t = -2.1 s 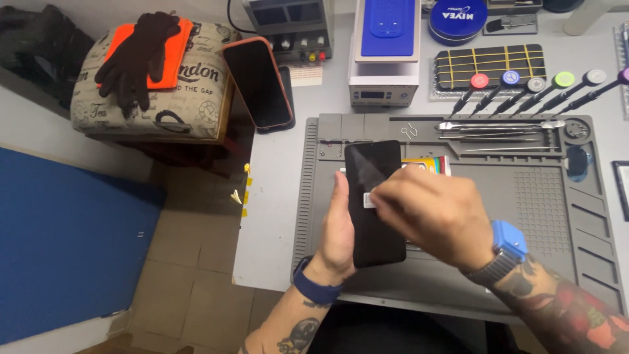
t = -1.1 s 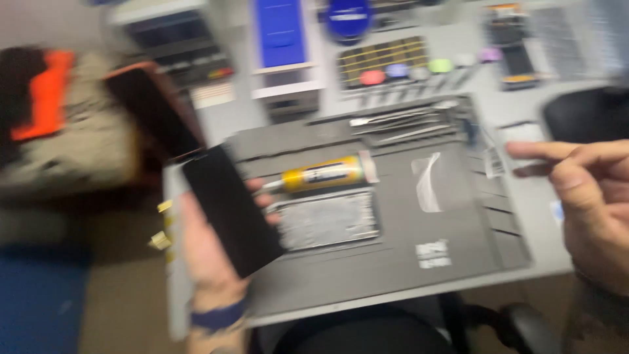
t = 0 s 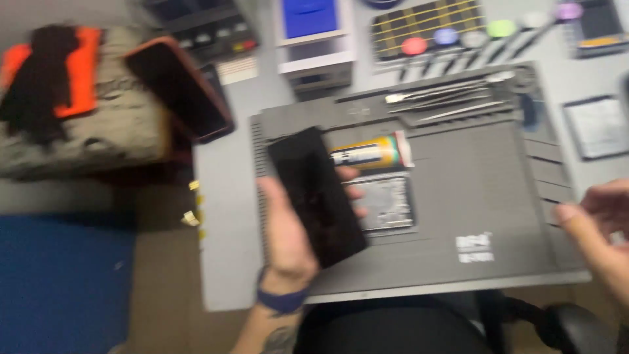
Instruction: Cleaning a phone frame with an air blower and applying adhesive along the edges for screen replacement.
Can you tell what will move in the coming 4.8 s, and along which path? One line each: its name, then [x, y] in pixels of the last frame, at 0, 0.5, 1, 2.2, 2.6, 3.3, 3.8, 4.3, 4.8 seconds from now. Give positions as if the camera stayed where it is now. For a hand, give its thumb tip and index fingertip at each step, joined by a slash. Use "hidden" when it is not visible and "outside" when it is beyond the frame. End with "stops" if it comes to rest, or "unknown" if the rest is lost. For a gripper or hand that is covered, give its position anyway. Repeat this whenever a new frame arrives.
black phone screen panel with silver back: [316, 197] [350, 189] [429, 174] [492, 170] stops
left hand: [263, 180]/[346, 171] [313, 196]/[355, 161] [334, 210]/[336, 155] [319, 250]/[292, 190] [316, 245]/[295, 184] [322, 243]/[303, 188] stops
right hand: [561, 210]/[588, 194] [359, 256]/[389, 188] [466, 200]/[460, 192] [540, 184]/[569, 148] unknown

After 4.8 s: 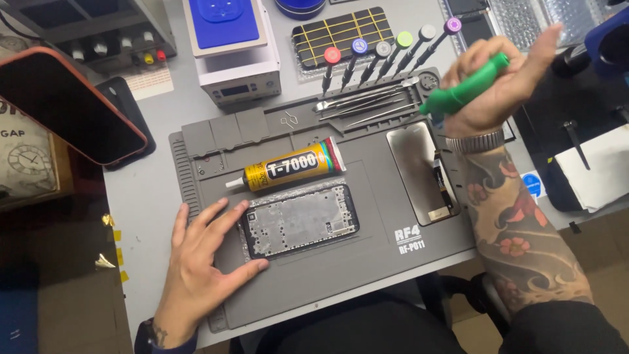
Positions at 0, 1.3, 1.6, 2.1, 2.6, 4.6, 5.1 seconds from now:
green rubber air blower: [464, 88] [510, 204] [373, 222] [262, 188] [412, 172] hidden hidden
left hand: [266, 265]/[242, 207] [268, 263]/[244, 207] [269, 264]/[235, 202] [268, 262]/[217, 196] [269, 263]/[219, 194] [267, 259]/[219, 190] [266, 267]/[229, 201]
right hand: [553, 43]/[474, 74] [596, 189]/[519, 197] [467, 176]/[383, 216] [336, 138]/[262, 175] [484, 127]/[425, 153] [367, 60]/[367, 45] [292, 184]/[279, 154]

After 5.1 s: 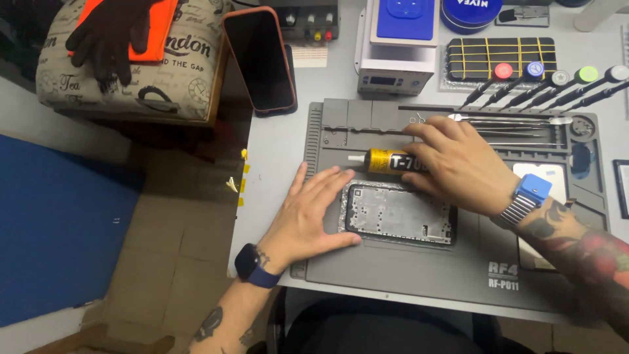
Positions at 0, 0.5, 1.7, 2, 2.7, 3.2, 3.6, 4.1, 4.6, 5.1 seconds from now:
yellow T-7000 glue tube: [403, 162] [581, 187] [510, 302] [514, 299] [451, 263] [475, 245] [427, 305] [428, 305] [458, 264] [468, 248]
small white glue cap: [356, 158] hidden hidden [540, 321] [481, 247] [448, 205] [371, 283] [364, 273] [333, 173] [330, 174]
left hand: [360, 242]/[351, 172] [395, 251]/[411, 189] [471, 6]/[482, 2] unknown
right hand: [407, 179]/[404, 148] [554, 224]/[550, 197] [473, 297]/[499, 274] [479, 293]/[502, 271] [427, 288]/[433, 249] [451, 267]/[461, 240] [407, 329]/[416, 310] [411, 323]/[411, 289] [437, 291]/[442, 254] [455, 267]/[461, 226]

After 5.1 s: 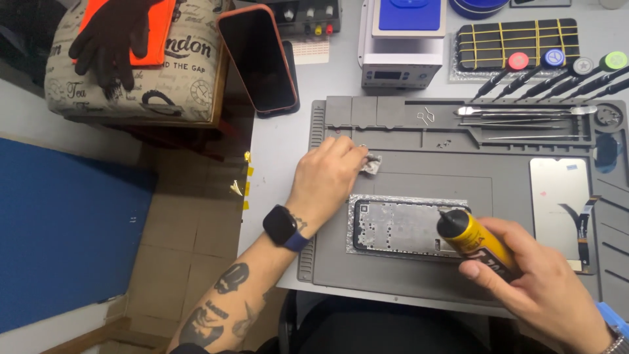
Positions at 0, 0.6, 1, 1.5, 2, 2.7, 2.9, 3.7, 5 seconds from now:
yellow T-7000 glue tube: [482, 248] [455, 224] [451, 224] [462, 219] [479, 216] [483, 224] [520, 220] [471, 226] [437, 200]
crumpled stained tissue: [371, 164] [400, 178] [407, 204] [402, 210] [335, 174] [374, 176] [358, 159] [347, 156] [347, 156]
left hand: [361, 161]/[363, 151] [388, 179]/[397, 159] [403, 203]/[405, 195] [401, 206]/[402, 204] [340, 167]/[348, 167] [373, 175]/[382, 176] [349, 161]/[356, 150] [380, 219]/[395, 197] [412, 270]/[423, 238]
right hand: [468, 268]/[473, 225] [445, 247]/[449, 208] [443, 249]/[452, 208] [482, 215]/[473, 196] [481, 229]/[488, 194] [481, 252]/[489, 200] [498, 258]/[500, 239] [490, 256]/[494, 213] [435, 208]/[437, 182]

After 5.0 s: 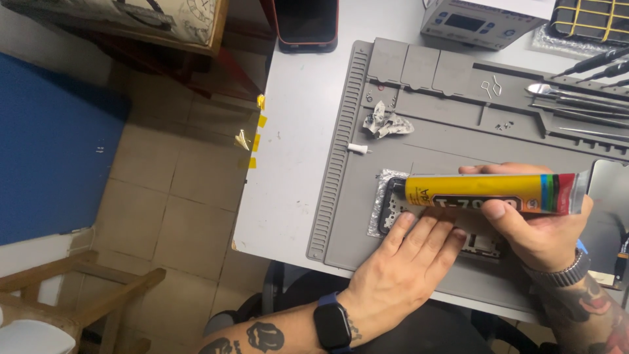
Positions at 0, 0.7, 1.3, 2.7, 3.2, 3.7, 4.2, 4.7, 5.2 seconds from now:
yellow T-7000 glue tube: [486, 193] [486, 193] [487, 193] [484, 207] [476, 216] [477, 221] [486, 225] [495, 229] [508, 233]
right hand: [483, 202]/[489, 172] [484, 199]/[491, 173] [484, 198]/[489, 171] [474, 222]/[489, 189] [468, 230]/[484, 203] [466, 243]/[485, 211] [478, 244]/[496, 215] [486, 248]/[507, 218] [499, 250]/[523, 220]

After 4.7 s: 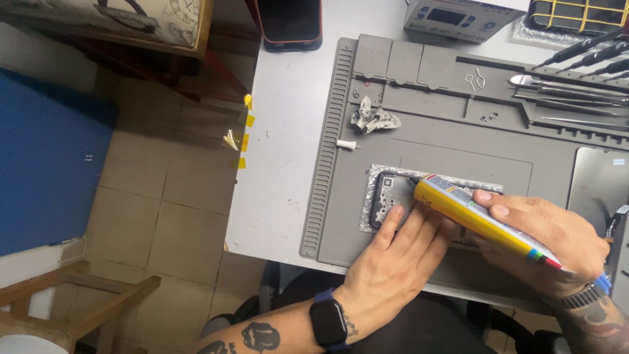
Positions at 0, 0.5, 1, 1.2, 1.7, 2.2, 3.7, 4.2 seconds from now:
yellow T-7000 glue tube: [484, 219] [497, 223] [519, 230] [503, 232] [499, 233] [505, 237] [602, 165] [628, 174]
crumpled stained tissue: [374, 118] [374, 118] [374, 118] [374, 118] [374, 118] [374, 118] [374, 118] [391, 120]
left hand: [432, 259]/[452, 221] [432, 258]/[451, 221] [431, 258]/[452, 221] [433, 257]/[453, 220] [432, 259]/[452, 222] [431, 258]/[450, 222] [413, 213]/[422, 161] [382, 134]/[384, 117]
right hand: [475, 239]/[495, 208] [488, 240]/[510, 209] [511, 254]/[535, 214] [493, 256]/[519, 217] [490, 259]/[513, 219] [498, 261]/[523, 221] outside outside

